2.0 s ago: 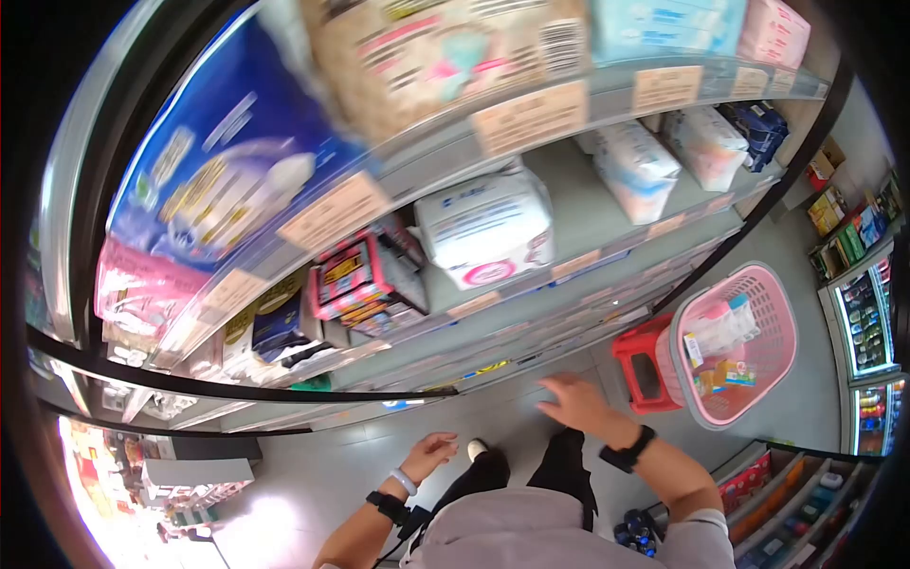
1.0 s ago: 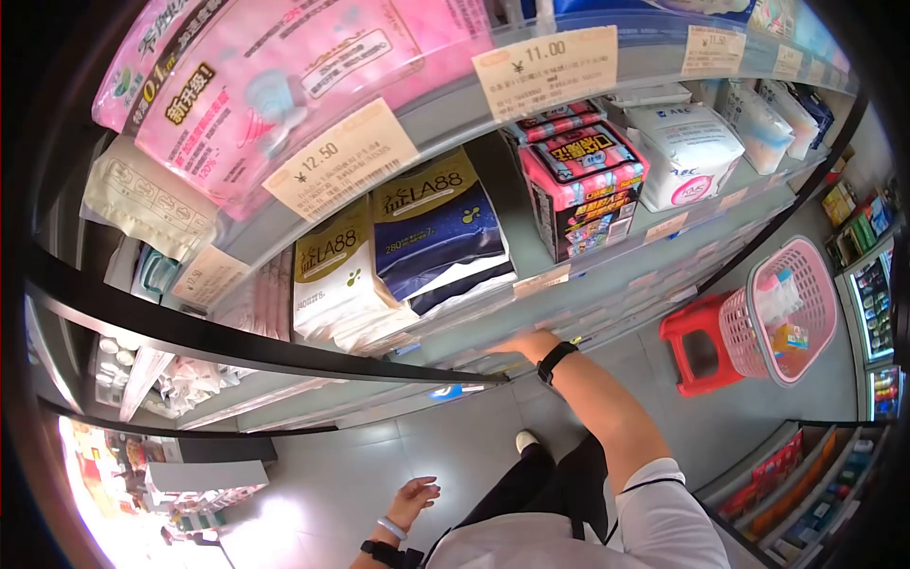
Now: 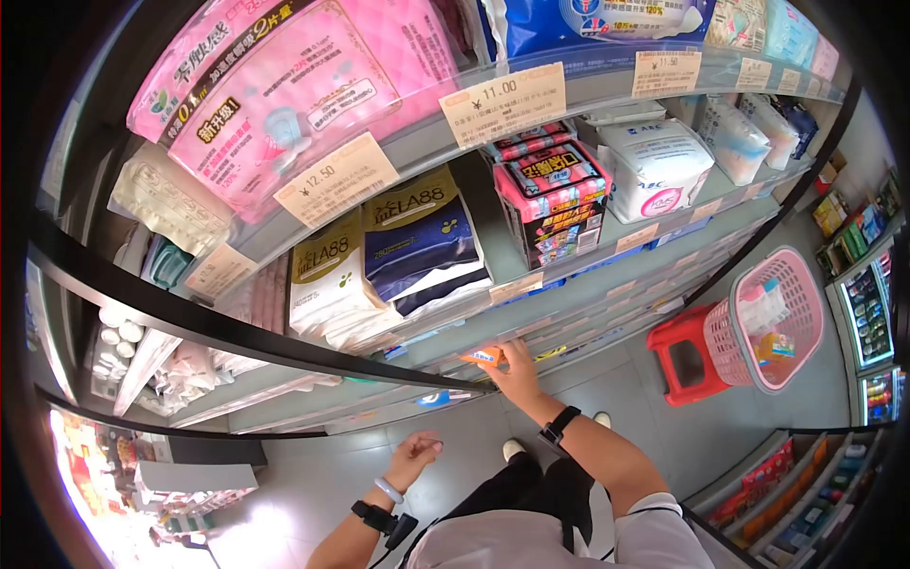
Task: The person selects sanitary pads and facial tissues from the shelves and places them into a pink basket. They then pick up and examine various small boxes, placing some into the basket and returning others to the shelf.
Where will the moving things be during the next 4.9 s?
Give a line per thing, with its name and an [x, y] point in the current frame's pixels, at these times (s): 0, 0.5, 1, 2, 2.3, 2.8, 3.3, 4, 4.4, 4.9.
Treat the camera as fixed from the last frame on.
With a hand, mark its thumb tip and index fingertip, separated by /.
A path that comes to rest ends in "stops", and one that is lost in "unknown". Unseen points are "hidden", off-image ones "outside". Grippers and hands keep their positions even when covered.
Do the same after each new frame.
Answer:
orange and white box: [483, 356] [442, 447] [412, 471] [531, 428] [659, 388] [724, 355] [761, 330] [795, 318] [779, 331] hidden
stack of orange boxes: hidden hidden hidden [672, 406] [811, 311] hidden hidden hidden hidden hidden
left hand: [439, 449]/[437, 434] [436, 453]/[434, 439] [404, 473]/[403, 465] [525, 429]/[523, 417] [656, 388]/[651, 380] [726, 354]/[716, 350] [763, 328]/[751, 322] [746, 334]/[735, 333] [721, 354]/[709, 352] [672, 403]/[661, 397]
right hand: [484, 365]/[493, 347] [484, 370]/[496, 351] [454, 331]/[460, 313] [666, 431]/[693, 398] [810, 328]/[827, 313] [791, 325]/[794, 317] [792, 306]/[794, 299] [805, 326]/[805, 315] [791, 332]/[791, 320] [776, 318]/[777, 304]

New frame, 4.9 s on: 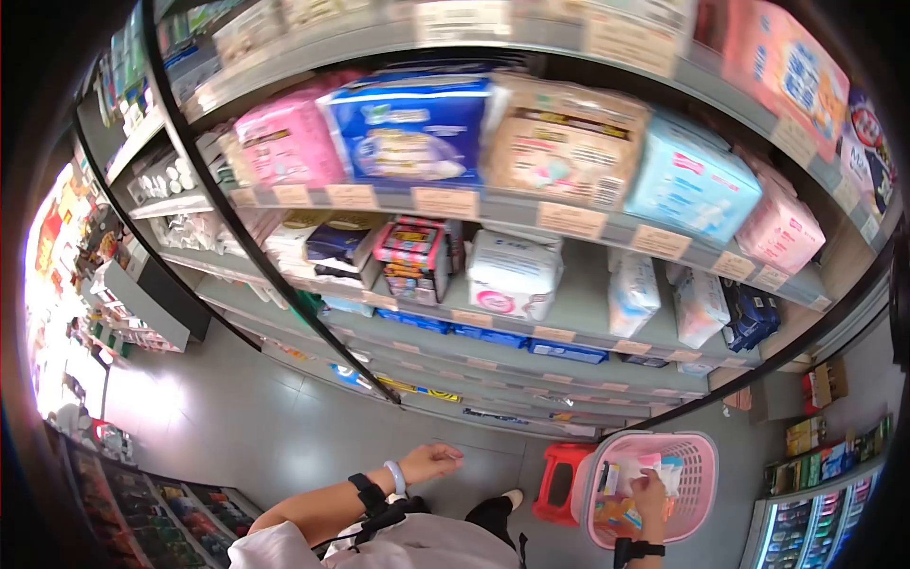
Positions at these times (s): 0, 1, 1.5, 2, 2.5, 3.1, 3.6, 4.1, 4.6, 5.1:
light blue wipes pack: [347, 304] [347, 304] [346, 308] [333, 315] [352, 395] hidden hidden hidden hidden hidden
left hand: [459, 464]/[460, 458] [298, 313]/[307, 307] [320, 306]/[331, 300] [290, 302]/[304, 302] [285, 351]/[294, 351] [329, 323]/[338, 322] [337, 325]/[348, 319] [336, 324]/[347, 319] [335, 322]/[343, 322] [292, 362]/[300, 368]
right hand: [635, 484]/[645, 474] [350, 317]/[365, 309] [346, 303]/[362, 297] [332, 297]/[357, 298] [359, 398]/[371, 400] [387, 335]/[397, 328] [391, 341]/[401, 330] [387, 342]/[395, 336] [383, 335]/[386, 334] [394, 385]/[401, 384]

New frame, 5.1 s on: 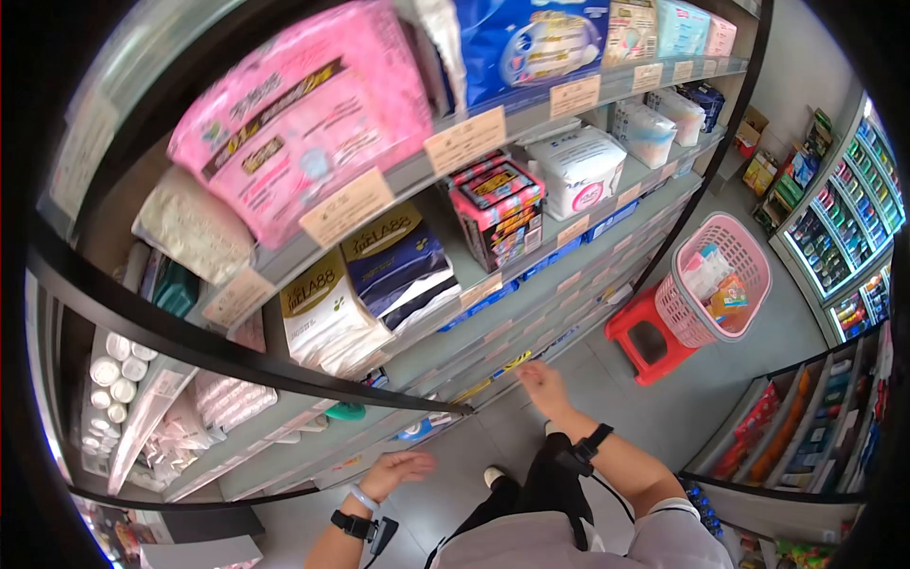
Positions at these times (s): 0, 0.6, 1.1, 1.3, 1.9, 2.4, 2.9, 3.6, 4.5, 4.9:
blue and black sanitary pad pack: [481, 303] [477, 307] [468, 317] [473, 330] [508, 417] [521, 355] hidden hidden hidden hidden
blue and black sanitary pad pack: hidden hidden hidden [468, 318] [510, 408] [497, 440] [483, 464] [516, 386] hidden hidden
left hand: [415, 457]/[425, 453] [423, 310]/[423, 308] [414, 322]/[411, 324] [444, 340]/[435, 330] [496, 437]/[482, 416] [477, 452]/[484, 449] [467, 476]/[474, 472] [497, 396]/[498, 394] [475, 366]/[462, 358] unknown
right hand: [520, 372]/[519, 367] [617, 344]/[611, 341] [615, 339]/[609, 336] [598, 343]/[593, 340] [543, 407]/[538, 385] [543, 344]/[543, 345] [516, 301]/[514, 300] [542, 366]/[544, 371] [521, 291]/[519, 289] [528, 294]/[526, 287]

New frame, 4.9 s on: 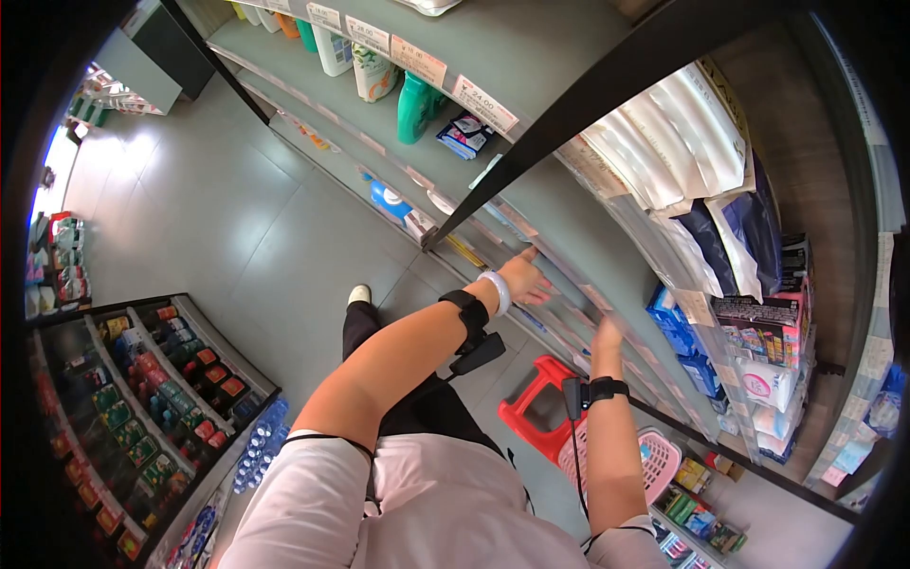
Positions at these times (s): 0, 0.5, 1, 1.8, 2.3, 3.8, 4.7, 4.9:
blue and black sanitary pad pack: [673, 324] [673, 324] [673, 324] [673, 324] [662, 327] [636, 410] [632, 354] hidden
blue and black sanitary pad pack: hidden hidden hidden hidden hidden [634, 391] [490, 409] [498, 407]
right hand: [605, 298]/[609, 292] [611, 295]/[609, 289] [615, 301]/[614, 295] [592, 442]/[603, 438] [622, 462]/[630, 457] [652, 425]/[647, 400] [651, 344]/[646, 334] [635, 340]/[633, 332]

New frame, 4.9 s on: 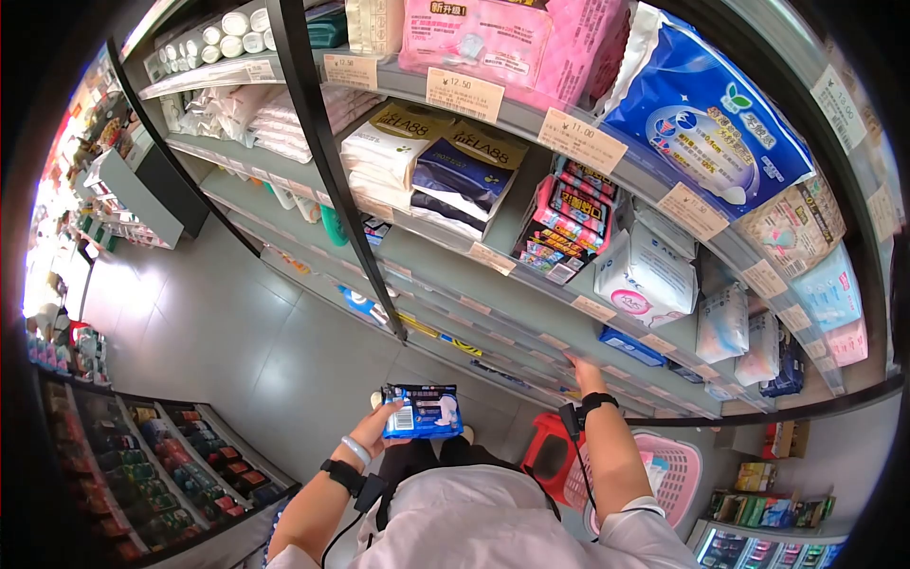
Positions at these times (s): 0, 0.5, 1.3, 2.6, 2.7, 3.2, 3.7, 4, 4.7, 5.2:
blue and black sanitary pad pack: [422, 411] [496, 393] [586, 376] hidden hidden hidden hidden hidden hidden hidden
left hand: [397, 401]/[406, 406] [477, 380]/[477, 380] [530, 351]/[526, 346] [539, 340]/[534, 334] [535, 349]/[531, 351] [516, 345]/[517, 329] [518, 346]/[519, 330] [524, 347]/[523, 333] [512, 365]/[516, 360] [596, 318]/[589, 315]
right hand: [573, 347]/[572, 343] [563, 394]/[558, 394] [610, 380]/[603, 381] [576, 359]/[571, 360] [577, 360]/[574, 359] [573, 352]/[573, 346] [584, 344]/[580, 338] [585, 344]/[584, 338] [582, 392]/[596, 383] [620, 430]/[628, 423]

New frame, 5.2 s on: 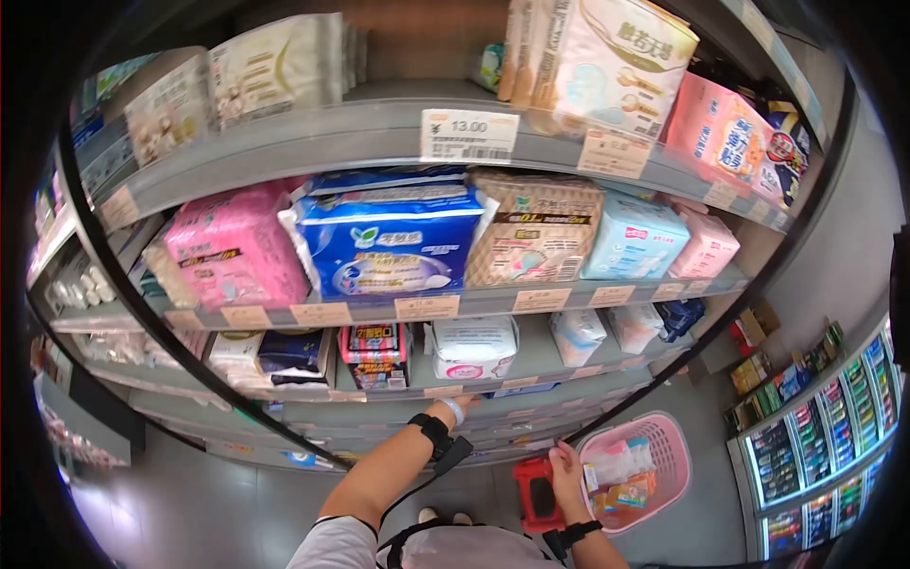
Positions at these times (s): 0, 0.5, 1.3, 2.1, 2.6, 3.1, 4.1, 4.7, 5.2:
blue pad pack with pink logo: [519, 390] [516, 394] [525, 463] [556, 412] hidden hidden hidden hidden hidden
dark blue sanitary pad pack: [587, 370] [587, 370] [587, 370] [587, 370] [587, 370] [587, 370] hidden hidden [530, 399]
left hand: [477, 381]/[473, 380] [504, 372]/[500, 370] [506, 458]/[504, 448] [477, 443]/[476, 426] [475, 437]/[469, 419] [492, 436]/[485, 428] [502, 352]/[494, 346] [509, 341]/[503, 337] [502, 401]/[487, 393]
right hand: [552, 454]/[559, 443] [558, 479]/[561, 473] [571, 450]/[553, 454] [560, 401]/[557, 397] [548, 391]/[549, 382] [537, 390]/[538, 383] [565, 375]/[571, 366] [534, 351]/[536, 346] [530, 395]/[532, 382]

